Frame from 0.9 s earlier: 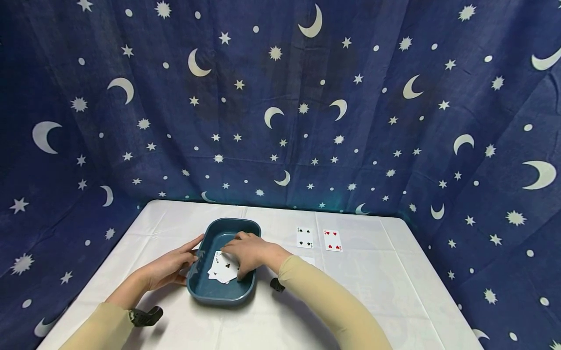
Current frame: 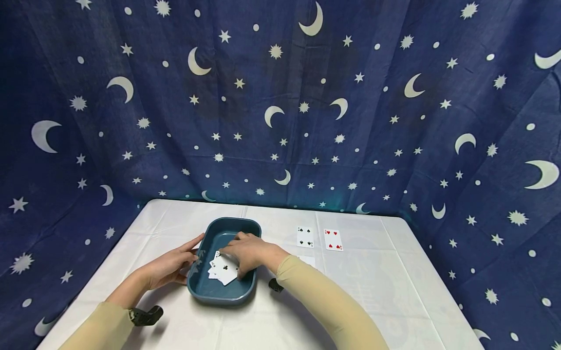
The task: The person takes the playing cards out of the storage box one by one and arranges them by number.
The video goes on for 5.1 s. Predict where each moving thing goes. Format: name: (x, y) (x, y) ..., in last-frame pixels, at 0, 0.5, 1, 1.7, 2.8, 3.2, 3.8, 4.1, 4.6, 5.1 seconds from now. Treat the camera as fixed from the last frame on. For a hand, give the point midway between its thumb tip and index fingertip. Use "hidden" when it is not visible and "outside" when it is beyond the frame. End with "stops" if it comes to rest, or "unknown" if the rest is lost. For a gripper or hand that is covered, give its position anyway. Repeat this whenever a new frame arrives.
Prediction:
ace of clubs playing card: (225, 267) (226, 267) (227, 259) (265, 240) (336, 258) (343, 266) (342, 274) stops
right hand: (228, 267) (228, 270) (228, 261) (268, 242) (338, 260) (346, 270) (344, 276) stops

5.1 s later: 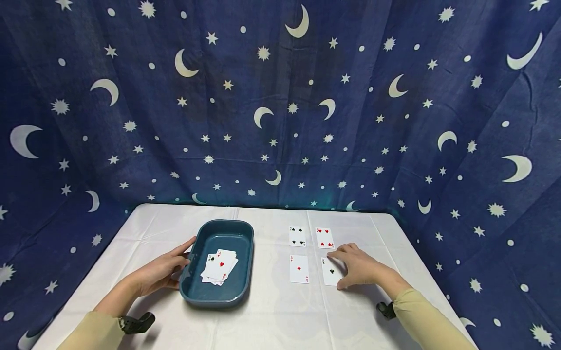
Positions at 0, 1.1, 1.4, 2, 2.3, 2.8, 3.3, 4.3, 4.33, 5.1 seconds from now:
ace of hearts playing card: (222, 264) (222, 264) (222, 264) (222, 264) (222, 264) (221, 265) (222, 264) (223, 263) (223, 263) (226, 251)
right hand: (335, 272) (274, 240) (253, 244) (221, 258) (218, 261) (223, 267) (225, 268) (224, 266) (224, 266) (227, 251)

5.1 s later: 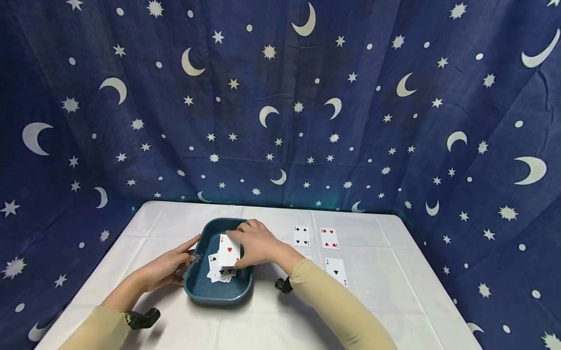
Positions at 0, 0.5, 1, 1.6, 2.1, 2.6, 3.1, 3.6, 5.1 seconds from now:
ace of hearts playing card: (230, 250) (250, 241) (288, 239) (331, 246) (361, 257) (371, 270) (371, 274) (371, 274) hidden
right hand: (231, 250) (253, 242) (291, 239) (336, 248) (366, 258) (376, 272) (377, 276) (377, 276) (300, 240)

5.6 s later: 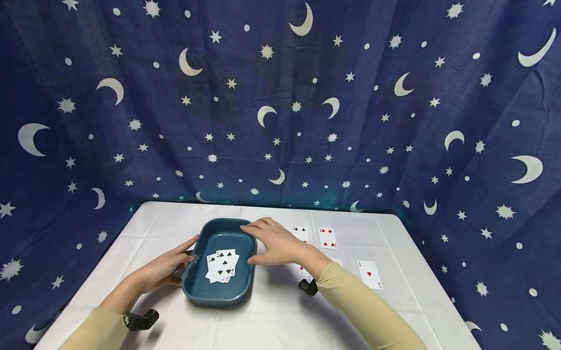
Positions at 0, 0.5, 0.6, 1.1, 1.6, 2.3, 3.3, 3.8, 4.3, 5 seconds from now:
five of clubs playing card: (225, 262) (225, 262) (225, 262) (224, 264) (225, 264) (225, 263) (224, 258) (227, 250) (251, 244) (298, 260)
right hand: (244, 245) (228, 253) (227, 256) (223, 262) (225, 265) (226, 266) (225, 260) (229, 252) (256, 245) (302, 262)

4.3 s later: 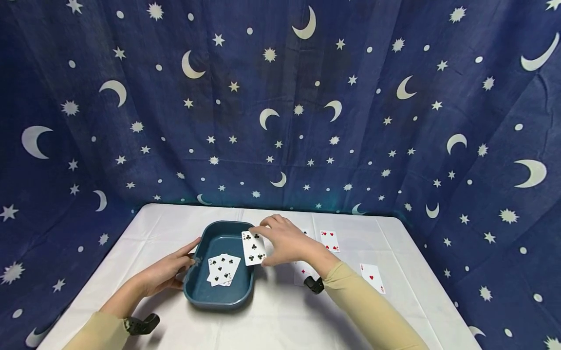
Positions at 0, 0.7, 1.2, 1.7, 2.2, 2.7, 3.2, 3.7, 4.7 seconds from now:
five of clubs playing card: (253, 247) (300, 263) (307, 297) (307, 323) (305, 326) stops
right hand: (258, 248) (304, 265) (311, 299) (311, 325) (310, 331) (309, 332) (304, 306) (275, 269) (223, 258)

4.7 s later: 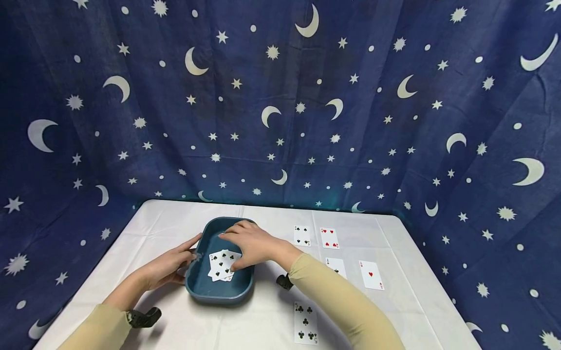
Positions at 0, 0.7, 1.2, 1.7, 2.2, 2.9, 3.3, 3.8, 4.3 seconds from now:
five of spades playing card: (221, 264) (221, 265) (221, 265) (221, 265) (220, 265) (221, 261) (228, 252) (253, 247) (291, 258)
right hand: (224, 254) (223, 264) (222, 266) (222, 266) (223, 267) (222, 264) (231, 253) (257, 249) (295, 259)

